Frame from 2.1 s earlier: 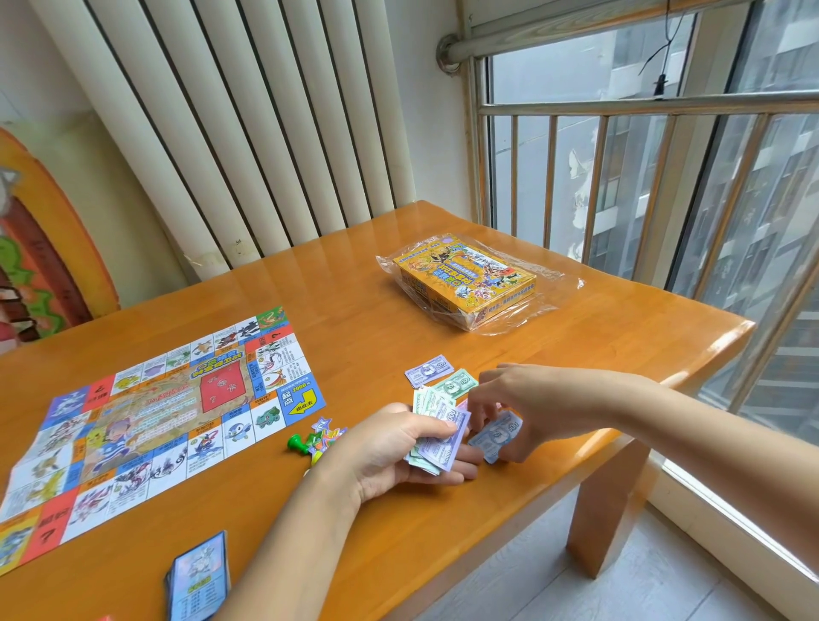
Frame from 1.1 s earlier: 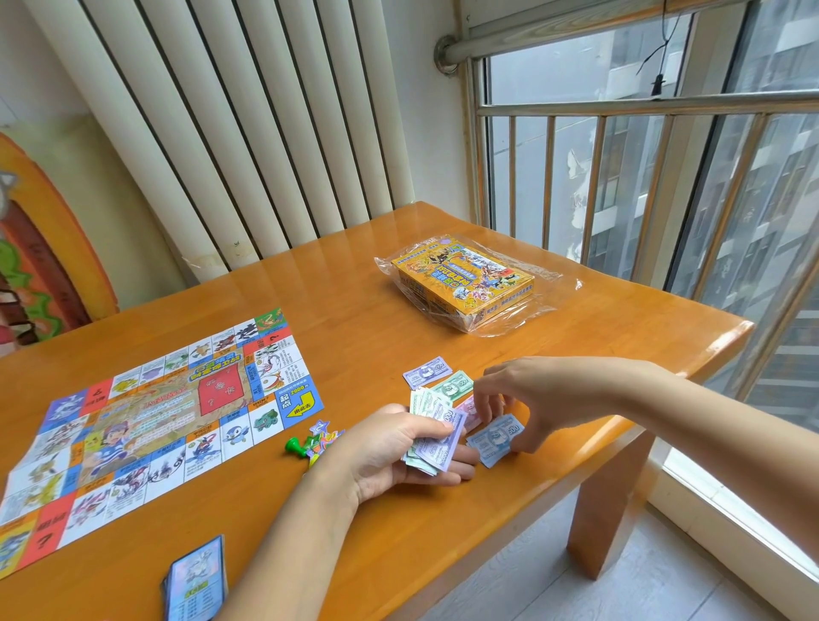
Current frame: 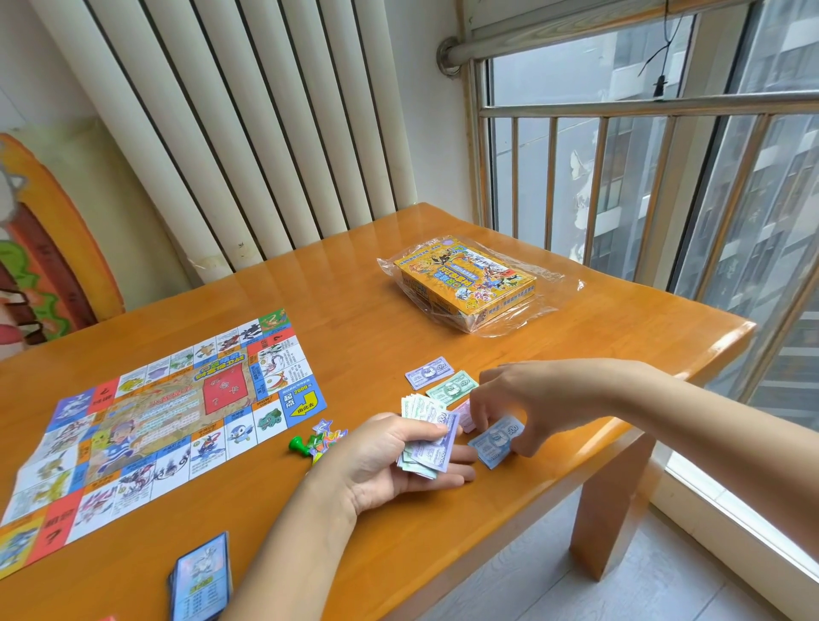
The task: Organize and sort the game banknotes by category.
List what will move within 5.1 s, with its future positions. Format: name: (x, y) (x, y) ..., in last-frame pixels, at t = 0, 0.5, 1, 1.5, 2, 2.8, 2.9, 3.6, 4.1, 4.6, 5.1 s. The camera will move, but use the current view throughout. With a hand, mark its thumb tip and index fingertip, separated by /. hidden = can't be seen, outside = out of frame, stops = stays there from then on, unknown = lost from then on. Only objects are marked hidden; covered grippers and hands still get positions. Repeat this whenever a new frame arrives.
stack of mixed game banknotes: (425, 433) (420, 391) (366, 361) (377, 374) (378, 375) (384, 375) (385, 376) (387, 369) (403, 372) (395, 371) (391, 357)
purple game banknote: (436, 440) (438, 394) (431, 335) (415, 356) (419, 363) (413, 359) stops
green game banknote: hidden hidden hidden (380, 374) (380, 375) (386, 375) (387, 375) (394, 370) (407, 373) (400, 372) (422, 373)
left hand: (449, 441)/(463, 441) (454, 400)/(454, 394) (367, 352)/(390, 360) (376, 366)/(398, 372) (376, 367)/(397, 371) (384, 366)/(403, 368) (383, 367)/(403, 369) (387, 356)/(406, 363) (409, 359)/(415, 380) (399, 357)/(419, 369) (427, 360)/(426, 348)
right hand: (511, 451)/(474, 430) (453, 377)/(461, 380) (450, 329)/(453, 335) (434, 352)/(453, 362) (447, 356)/(445, 355) (449, 368)/(427, 357) (448, 368)/(427, 357) (449, 390)/(438, 385) (452, 387)/(439, 387) (446, 379)/(437, 380) (414, 353)/(429, 357)

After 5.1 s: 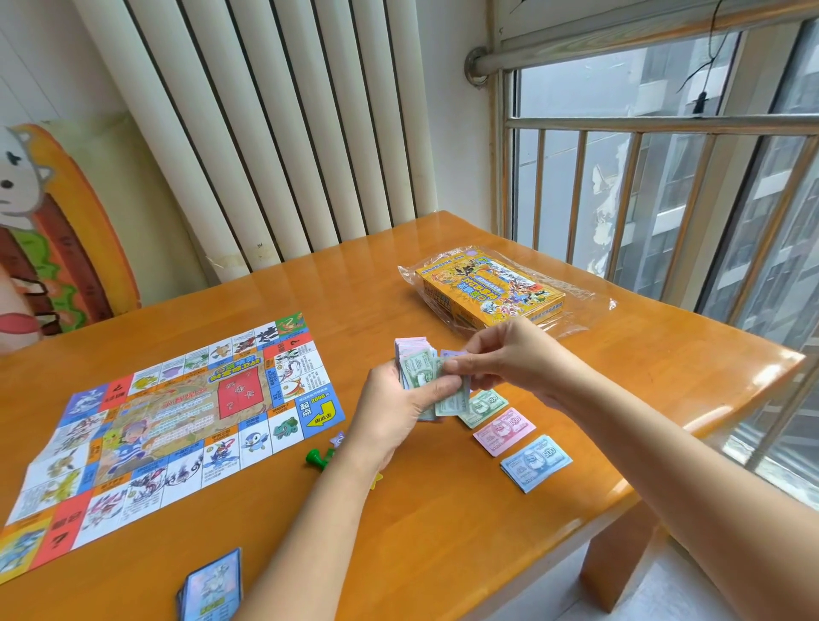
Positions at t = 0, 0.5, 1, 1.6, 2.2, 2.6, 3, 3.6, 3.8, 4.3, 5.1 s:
stack of mixed game banknotes: (418, 373) (413, 377) (395, 368) (401, 364) (404, 363) (400, 361) (399, 363) (406, 365) (407, 367) (405, 370) (391, 361)
green game banknote: (450, 391) (464, 384) (472, 397) (459, 383) (456, 391) (467, 393) (465, 335) (454, 350) (468, 327) (462, 374) (452, 358)
green game banknote: hidden hidden (424, 361) (418, 357) (429, 356) (421, 353) (426, 359) (438, 358) (453, 335) (459, 374) (447, 360)
purple game banknote: hidden (440, 374) (445, 384) (437, 380) (445, 366) (441, 378) (444, 387) (455, 395) (449, 388) (438, 376) (416, 347)
left hand: (457, 377)/(455, 365) (428, 366)/(447, 365) (427, 365)/(423, 352) (435, 372)/(428, 350) (440, 374)/(434, 350) (435, 373)/(428, 347) (437, 380)/(427, 353) (446, 381)/(437, 352) (440, 378)/(434, 358) (431, 368)/(433, 358) (425, 363)/(416, 345)
right hand: (443, 369)/(458, 374) (456, 369)/(445, 354) (457, 379)/(457, 365) (443, 368)/(441, 351) (446, 380)/(452, 385) (452, 382)/(449, 377) (463, 327)/(473, 324) (446, 350)/(453, 359) (462, 320)/(458, 327) (463, 382)/(447, 351) (462, 360)/(465, 355)

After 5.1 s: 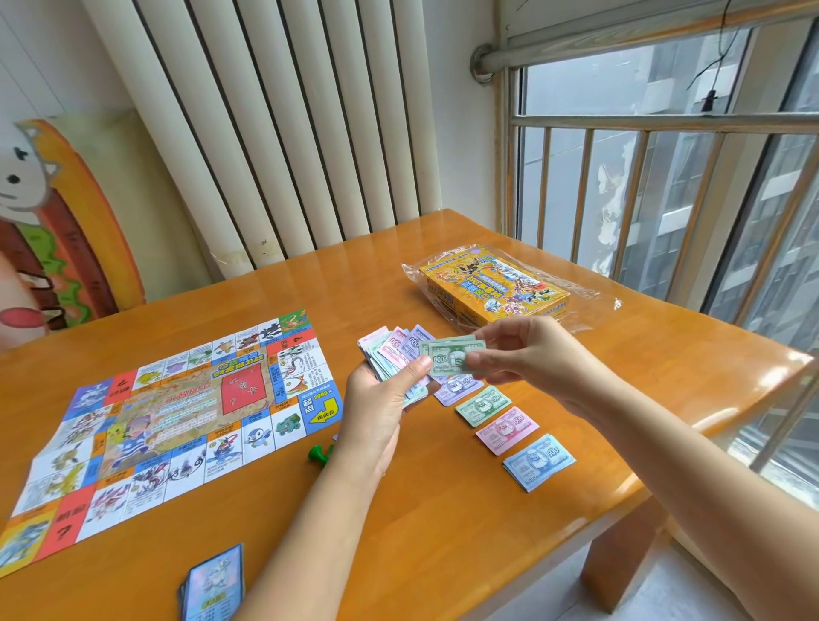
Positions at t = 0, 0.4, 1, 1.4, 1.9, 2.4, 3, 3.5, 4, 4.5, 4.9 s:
stack of mixed game banknotes: (394, 359) (381, 359) (389, 360) (397, 362) (394, 363) (410, 391) (419, 401) stops
green game banknote: (456, 356) (486, 339) (475, 351) (455, 361) (451, 354) (482, 384) (481, 406) stops
green game banknote: (450, 357) (432, 350) (440, 357) (451, 361) (450, 355) (483, 385) (482, 407) (483, 408) (483, 407) hidden hidden
purple game banknote: (420, 344) (405, 346) (414, 348) (424, 347) (419, 345) (429, 385) (438, 395) stops
left hand: (429, 360)/(420, 342) (414, 357)/(404, 340) (422, 362)/(412, 347) (432, 365)/(422, 347) (431, 362)/(423, 346) (427, 394)/(428, 392) (439, 411)/(435, 406) (439, 408)/(436, 403) (436, 412)/(435, 409) (436, 410)/(442, 411) (438, 409)/(444, 411)
right hand: (466, 358)/(468, 353) (492, 346)/(492, 342) (477, 347)/(465, 353) (459, 354)/(469, 354) (466, 345)/(465, 349) (491, 376)/(496, 376) (487, 394)/(491, 392) (486, 396)/(487, 390) (497, 392)/(496, 377) (497, 399)/(486, 385) (497, 407)/(478, 387)

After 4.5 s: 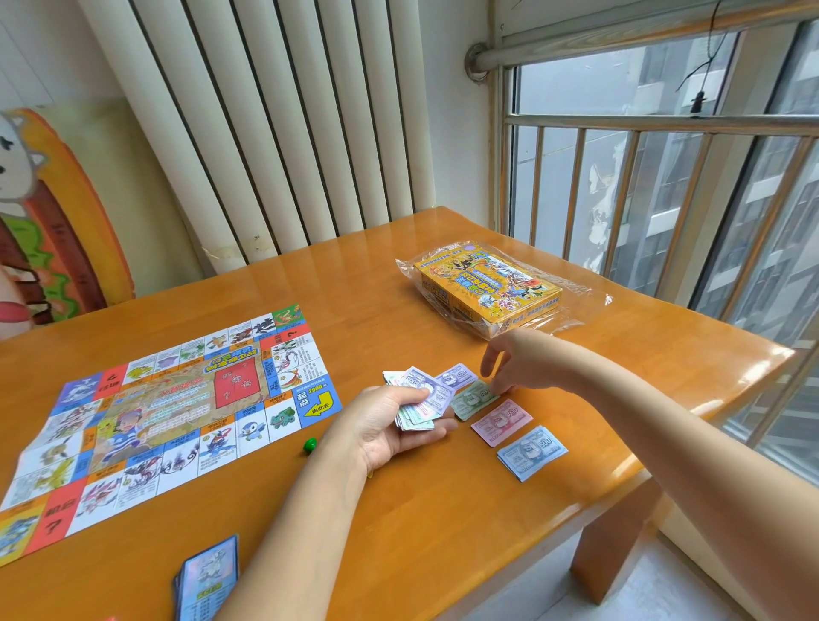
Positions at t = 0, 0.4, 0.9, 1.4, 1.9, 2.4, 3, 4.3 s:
stack of mixed game banknotes: (415, 397) (416, 397) (411, 390) (419, 377) (388, 384) (391, 385) (409, 375) (434, 409)
purple game banknote: (430, 391) (432, 390) (429, 383) (462, 381) (453, 365) (451, 380) hidden (461, 377)
pink game banknote: hidden hidden hidden (443, 377) (403, 375) (406, 375) (437, 360) (502, 419)
blue game banknote: hidden hidden hidden hidden hidden hidden (409, 378) (437, 413)
left hand: (431, 402)/(437, 404) (433, 402)/(439, 403) (433, 392)/(437, 391) (451, 379)/(446, 374) (406, 379)/(412, 382) (410, 380)/(414, 381) (442, 365)/(438, 373) (445, 394)/(460, 414)
right hand: (491, 391)/(481, 379) (491, 400)/(472, 380) (474, 364)/(468, 356) (455, 366)/(448, 348) (462, 352)/(477, 367) (456, 363)/(474, 371) (431, 385)/(433, 360) (507, 395)/(535, 412)

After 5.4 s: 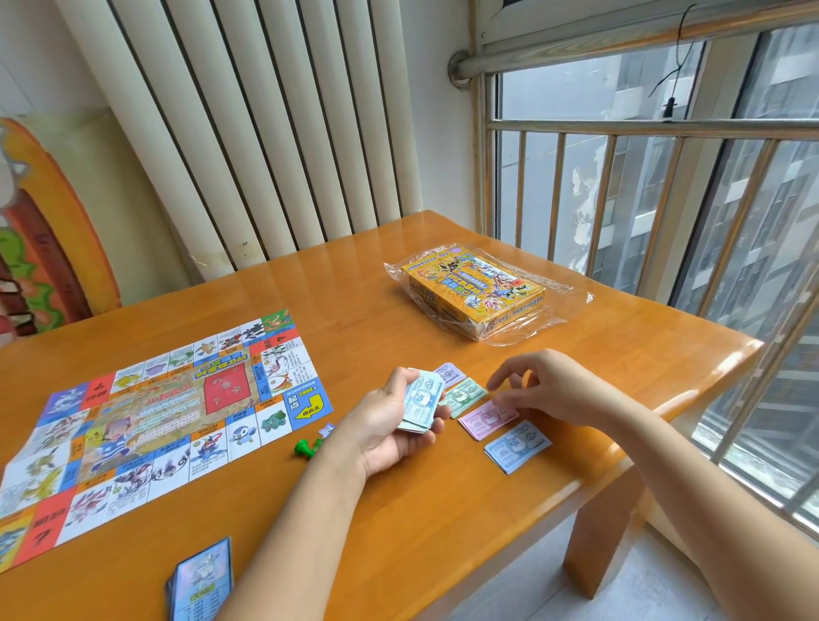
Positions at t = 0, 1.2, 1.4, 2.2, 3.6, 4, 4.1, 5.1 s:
stack of mixed game banknotes: (421, 399) (439, 379) (434, 371) (451, 387) (445, 405) (453, 417) (455, 417) (460, 394)
blue game banknote: (422, 398) (480, 405) (481, 401) (491, 387) (518, 433) (513, 448) stops
small bunch of green game banknotes: hidden hidden hidden (477, 422) (459, 410) (470, 424) (472, 423) (487, 406)
left hand: (422, 375)/(444, 398) (465, 404)/(466, 368) (462, 397)/(461, 361) (470, 415)/(475, 370) (452, 406)/(461, 417) (462, 419)/(471, 437) (464, 419)/(471, 437) (477, 398)/(483, 398)
right hand: (487, 395)/(488, 391) (494, 397)/(491, 388) (494, 397)/(496, 405) (508, 380)/(499, 380) (528, 422)/(527, 408) (533, 437)/(537, 391) (535, 450)/(528, 400) (511, 399)/(511, 397)

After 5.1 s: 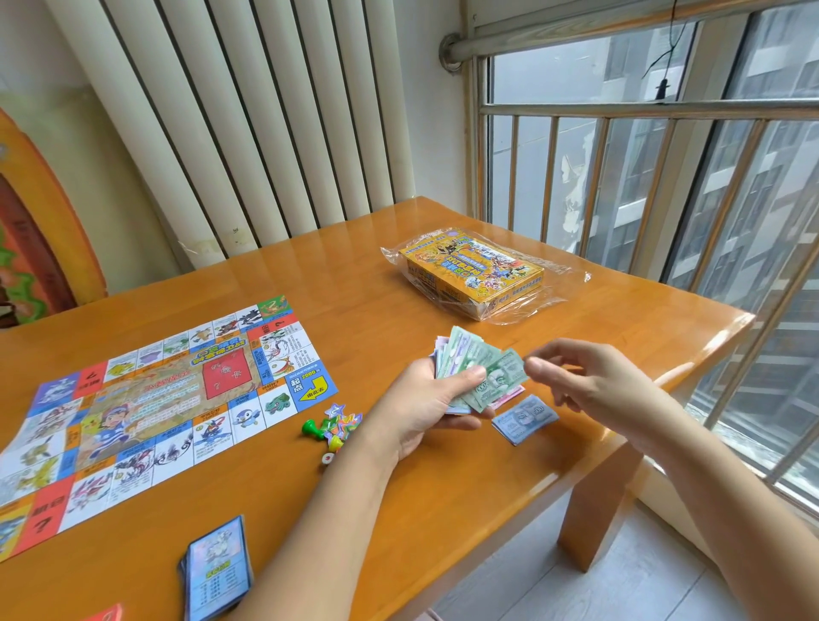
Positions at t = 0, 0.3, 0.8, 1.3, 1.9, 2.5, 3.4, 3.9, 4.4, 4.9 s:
stack of mixed game banknotes: (468, 369) (465, 362) (439, 343) (421, 334) (420, 332) (432, 337) (452, 351) (446, 350) (423, 335) (363, 362)
small bunch of green game banknotes: (495, 379) (500, 376) (498, 360) (487, 331) (482, 335) (493, 339) (535, 356) (491, 357) (461, 317) (421, 392)
left hand: (486, 371)/(491, 372) (481, 368)/(492, 361) (456, 351)/(460, 334) (461, 343)/(462, 320) (467, 345)/(465, 319) (478, 354)/(473, 324) (495, 386)/(489, 358) (487, 377)/(483, 354) (462, 339)/(462, 328) (382, 374)/(393, 371)
right hand: (522, 370)/(519, 369) (507, 362)/(510, 368) (507, 357)/(498, 354) (496, 344)/(507, 352) (488, 354)/(505, 357) (498, 354)/(498, 350) (545, 331)/(511, 327) (478, 328)/(463, 311) (467, 320)/(469, 334) (434, 383)/(429, 387)

